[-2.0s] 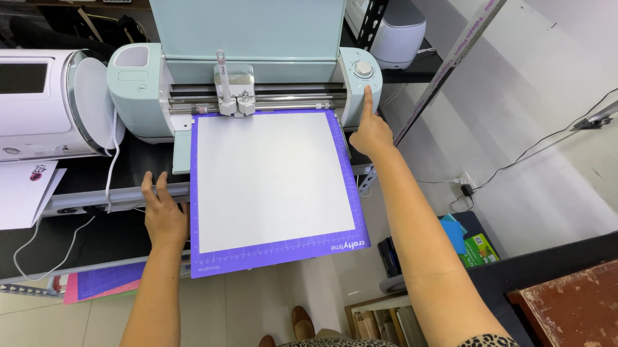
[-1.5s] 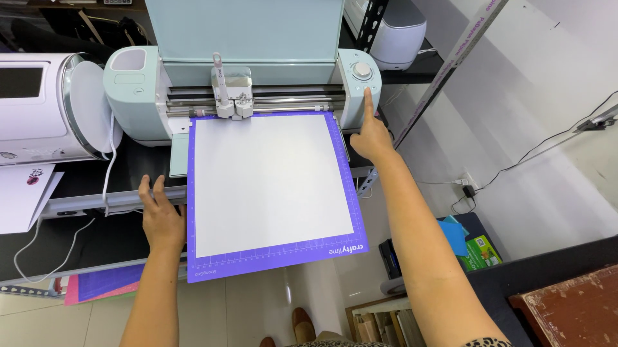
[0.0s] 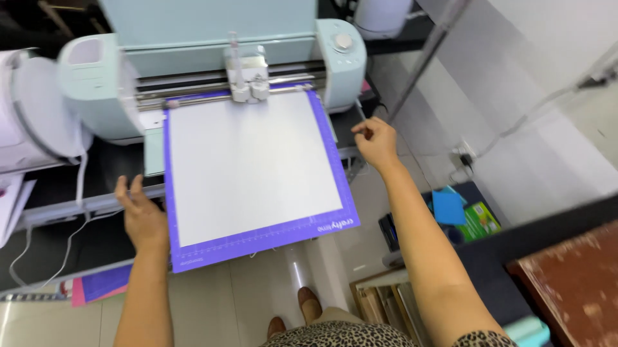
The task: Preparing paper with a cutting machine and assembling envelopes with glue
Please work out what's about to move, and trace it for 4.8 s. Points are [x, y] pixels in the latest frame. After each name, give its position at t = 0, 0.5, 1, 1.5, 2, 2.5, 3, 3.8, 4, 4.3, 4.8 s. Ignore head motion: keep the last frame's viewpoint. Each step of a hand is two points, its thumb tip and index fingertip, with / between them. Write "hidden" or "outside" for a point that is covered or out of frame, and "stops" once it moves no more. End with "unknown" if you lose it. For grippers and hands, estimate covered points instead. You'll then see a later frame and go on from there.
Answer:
white paper envelope: hidden outside outside outside outside outside outside [598, 324] [599, 324] [596, 325] [607, 325]
left hand: [159, 203]/[138, 177] [160, 182]/[159, 171] unknown
right hand: [361, 136]/[354, 131] [379, 328]/[365, 317] outside outside outside outside outside outside outside outside outside

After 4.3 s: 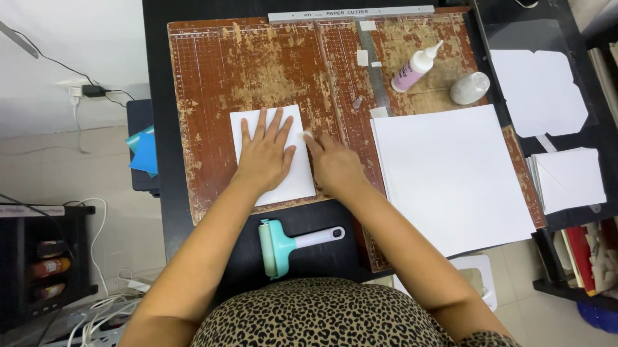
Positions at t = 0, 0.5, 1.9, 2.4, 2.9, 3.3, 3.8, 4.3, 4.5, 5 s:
white paper envelope: [273, 155] [271, 157] [269, 156] [267, 153] [284, 147] [263, 139] [261, 141] stops
cream bone folder: [311, 138] [327, 196] [358, 165] stops
glue bottle with pink label: [415, 68] [415, 68] [415, 68] [415, 68] [412, 68] [403, 67] [346, 137] [328, 144] [318, 150] [314, 152]
left hand: [292, 148]/[291, 120] [289, 146]/[284, 121] [218, 164]/[192, 128] [317, 173]/[299, 127] [325, 164]/[313, 131] [306, 151]/[290, 121] [305, 155]/[288, 121] [304, 158]/[287, 122] stops
right hand: [318, 155]/[306, 137] [338, 216]/[326, 198] [329, 184]/[354, 146] [315, 176]/[320, 133] [399, 83]/[435, 69] [396, 89]/[412, 65] [338, 146]/[345, 123] [313, 156]/[336, 122] [303, 163]/[320, 134] [301, 164]/[314, 139]

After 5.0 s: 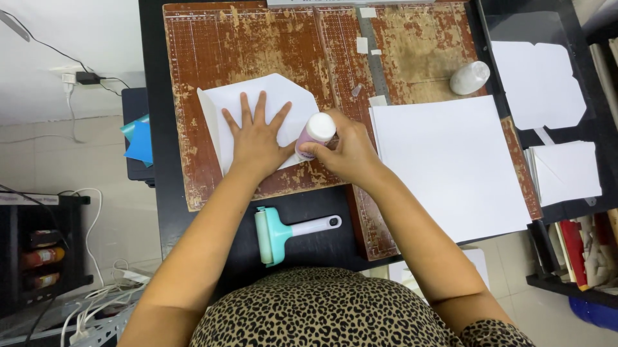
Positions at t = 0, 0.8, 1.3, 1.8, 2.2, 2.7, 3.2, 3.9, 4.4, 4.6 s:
glue bottle with pink label: [315, 136] [313, 137] [314, 136] [311, 138] [317, 134] [326, 121] [336, 100] [305, 42] [276, 38] [274, 39]
right hand: [301, 147]/[315, 123] [299, 150]/[313, 127] [300, 149]/[315, 124] [298, 151]/[311, 128] [302, 145]/[317, 123] [311, 129]/[325, 110] [321, 107]/[337, 89] [289, 47]/[304, 31] [262, 44]/[278, 24] [259, 46]/[277, 23]

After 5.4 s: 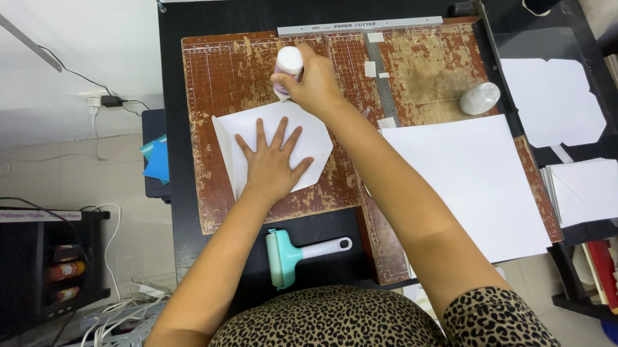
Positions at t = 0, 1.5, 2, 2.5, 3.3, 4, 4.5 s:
white paper envelope: [271, 148] [273, 148] [272, 146] [273, 150] [247, 156] stops
glue bottle with pink label: [286, 71] [339, 87] [431, 97] stops
left hand: [312, 158]/[299, 128] [312, 159]/[299, 127] [299, 149]/[277, 124] [303, 154]/[279, 125] [252, 137]/[254, 132] [254, 150]/[254, 117] [288, 152]/[283, 128]
right hand: [273, 77]/[288, 56] [326, 89]/[342, 76] [440, 96]/[436, 101] [415, 101]/[442, 84] [291, 144]/[287, 116] [263, 139]/[270, 108] [274, 211]/[273, 173]

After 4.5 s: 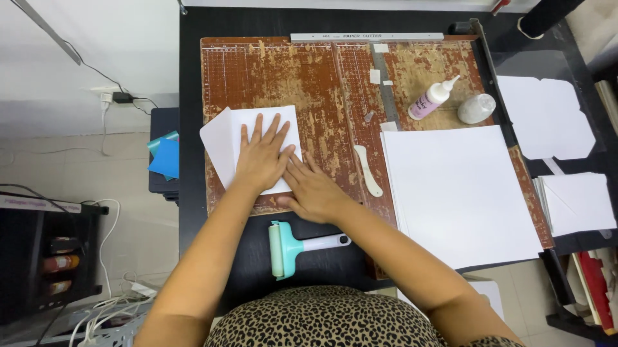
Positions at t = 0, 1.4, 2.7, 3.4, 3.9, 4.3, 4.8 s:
cream bone folder: [367, 172] [367, 172] [367, 172] [303, 165] [301, 179] [307, 139] [266, 120]
left hand: [293, 147]/[289, 125] [266, 148]/[260, 122] [264, 152]/[264, 133] [256, 152]/[261, 137] [265, 148]/[260, 135] [264, 150]/[256, 135] [264, 149]/[255, 135]
right hand: [277, 202]/[278, 167] [270, 146]/[263, 127] [307, 207]/[299, 184] [317, 183]/[302, 160] [315, 188]/[303, 181] [319, 146]/[310, 150] [271, 119]/[259, 123]

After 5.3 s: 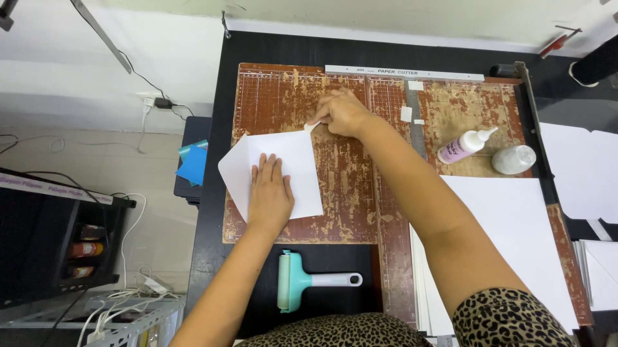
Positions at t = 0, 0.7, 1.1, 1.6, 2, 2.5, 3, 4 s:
white paper envelope: [276, 176] [276, 175] [282, 183] [280, 181] [262, 179] [273, 190] [285, 198] [288, 200]
cream bone folder: [315, 124] [323, 185] [346, 215] [375, 187] [375, 187] [365, 180] [317, 163] [356, 212]
left hand: [287, 177]/[279, 161] [305, 181]/[288, 160] [313, 209]/[313, 185] [271, 175]/[256, 152] [256, 179]/[230, 164] [279, 166]/[303, 169] [297, 180]/[290, 156] [316, 191]/[285, 142]
right hand: [320, 124]/[309, 125] [327, 195]/[328, 189] [353, 231]/[345, 223] [301, 208]/[297, 186] [297, 218]/[295, 202] [371, 189]/[368, 174] [323, 181]/[318, 160] [363, 227]/[353, 210]

